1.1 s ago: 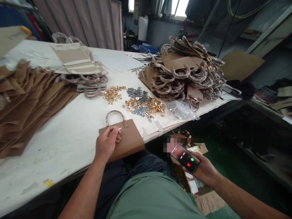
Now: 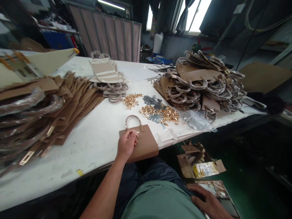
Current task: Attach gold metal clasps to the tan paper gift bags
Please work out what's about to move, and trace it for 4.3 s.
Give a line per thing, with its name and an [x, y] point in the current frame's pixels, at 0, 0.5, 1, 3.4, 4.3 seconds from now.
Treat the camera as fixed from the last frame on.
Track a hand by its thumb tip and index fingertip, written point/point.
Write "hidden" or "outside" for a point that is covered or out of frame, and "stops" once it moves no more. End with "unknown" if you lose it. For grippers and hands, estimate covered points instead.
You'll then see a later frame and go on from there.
left hand: [137, 131]/[137, 135] [134, 132]/[137, 133] [134, 134]/[137, 133] [138, 140]/[140, 138] [137, 134]/[137, 130]

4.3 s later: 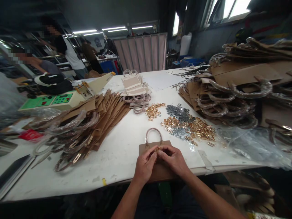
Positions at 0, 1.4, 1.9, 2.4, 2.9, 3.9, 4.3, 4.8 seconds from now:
tan gift bag with wrapped handles: [157, 162] [157, 165] [143, 207] [135, 180] [139, 180] [161, 168] stops
gold twist-lock clasp: [157, 150] [167, 151] [150, 191] [211, 188] [182, 163] [162, 145] stops
left hand: [157, 153]/[158, 147] [146, 160]/[148, 151] outside/[97, 210] outside/[105, 188] [108, 173]/[113, 155] [151, 151]/[155, 146] stops
right hand: [159, 152]/[158, 151] [167, 153]/[168, 154] [148, 200]/[147, 190] [216, 191]/[201, 178] outside [164, 147]/[160, 146] stops

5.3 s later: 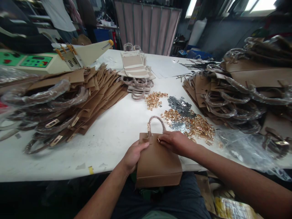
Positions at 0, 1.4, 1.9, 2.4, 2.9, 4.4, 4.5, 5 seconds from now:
tan gift bag with wrapped handles: [158, 161] [159, 154] [158, 155] [158, 157] [158, 157] [157, 155] [159, 156] [161, 160]
gold twist-lock clasp: [159, 140] [162, 137] [160, 139] [158, 140] [159, 140] [158, 139] [160, 139] [162, 148]
left hand: [150, 143]/[153, 139] [150, 142]/[152, 137] [150, 143]/[151, 138] [150, 143]/[152, 139] [150, 143]/[153, 139] [148, 142]/[151, 137] [148, 144]/[151, 138] [153, 154]/[152, 146]
right hand: [162, 142]/[160, 141] [164, 140]/[161, 140] [162, 141]/[161, 142] [160, 143]/[160, 143] [159, 143]/[160, 142] [160, 139]/[156, 138] [163, 139]/[159, 134] [165, 150]/[160, 142]

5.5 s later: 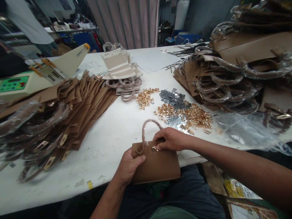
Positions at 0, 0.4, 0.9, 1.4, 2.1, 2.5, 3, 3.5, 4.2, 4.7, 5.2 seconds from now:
tan gift bag with wrapped handles: [156, 163] [156, 164] [153, 166] [155, 165] [157, 168] [150, 169] [149, 176] [147, 177] [144, 178] [144, 179] [145, 175]
gold twist-lock clasp: [155, 148] [155, 150] [148, 148] [152, 147] [150, 148] [150, 154] [149, 155] hidden hidden hidden hidden
small gold strap clasp: hidden hidden hidden [193, 137] [180, 144] [168, 148] [153, 152] [136, 158] [135, 157] [137, 161] [138, 160]
left hand: [147, 156]/[147, 147] [147, 157]/[147, 149] [144, 157]/[143, 147] [143, 157]/[140, 145] [142, 155]/[138, 149] [137, 156]/[136, 159] [132, 161]/[134, 161] [128, 162]/[133, 154] stops
right hand: [158, 149]/[155, 147] [155, 147]/[153, 148] [147, 147]/[149, 147] [191, 138]/[189, 134] [180, 148]/[179, 146] [152, 166]/[153, 167] [152, 166]/[150, 158] [139, 162]/[135, 154] [135, 161]/[134, 156] [135, 164]/[138, 159] [136, 162]/[137, 158]

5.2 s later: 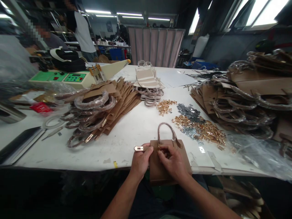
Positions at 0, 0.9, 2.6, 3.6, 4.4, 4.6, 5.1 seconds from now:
tan gift bag with wrapped handles: [166, 163] [164, 163] [165, 154] [175, 161] [171, 160] [171, 160] [169, 158]
small gold strap clasp: [160, 150] [160, 149] [156, 142] hidden hidden hidden hidden
small gold strap clasp: hidden hidden hidden hidden [188, 147] [188, 143] [174, 154]
left hand: [154, 147]/[155, 144] [152, 147]/[154, 144] [152, 141]/[150, 139] [178, 142]/[183, 136] [180, 142]/[180, 143] [181, 142]/[182, 143] [184, 143]/[185, 143]
right hand: [160, 151]/[159, 148] [159, 150]/[159, 149] [168, 155]/[167, 151] [198, 147]/[193, 145] [191, 149]/[188, 148] [190, 145]/[188, 146] [177, 156]/[173, 155]

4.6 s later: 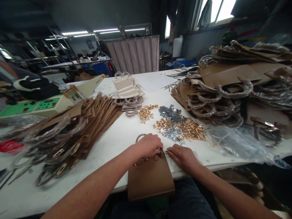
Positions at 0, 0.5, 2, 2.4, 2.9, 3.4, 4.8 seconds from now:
tan gift bag with wrapped handles: [150, 175] [146, 175] [147, 178] [151, 175] [151, 176] [151, 179] [152, 181]
small gold strap clasp: [167, 151] [149, 170] [154, 162] [163, 150] [163, 154] [163, 159] [162, 160]
left hand: [159, 152]/[160, 153] [161, 153]/[163, 152] [166, 150]/[167, 140] [156, 159]/[153, 150] [156, 161]/[153, 156] [158, 160]/[155, 158] [158, 160]/[156, 160]
right hand: [169, 153]/[168, 154] [152, 171]/[149, 170] [157, 164]/[153, 163] [164, 152]/[162, 154] [164, 157]/[164, 160] [165, 162]/[165, 167] [164, 164]/[162, 162]

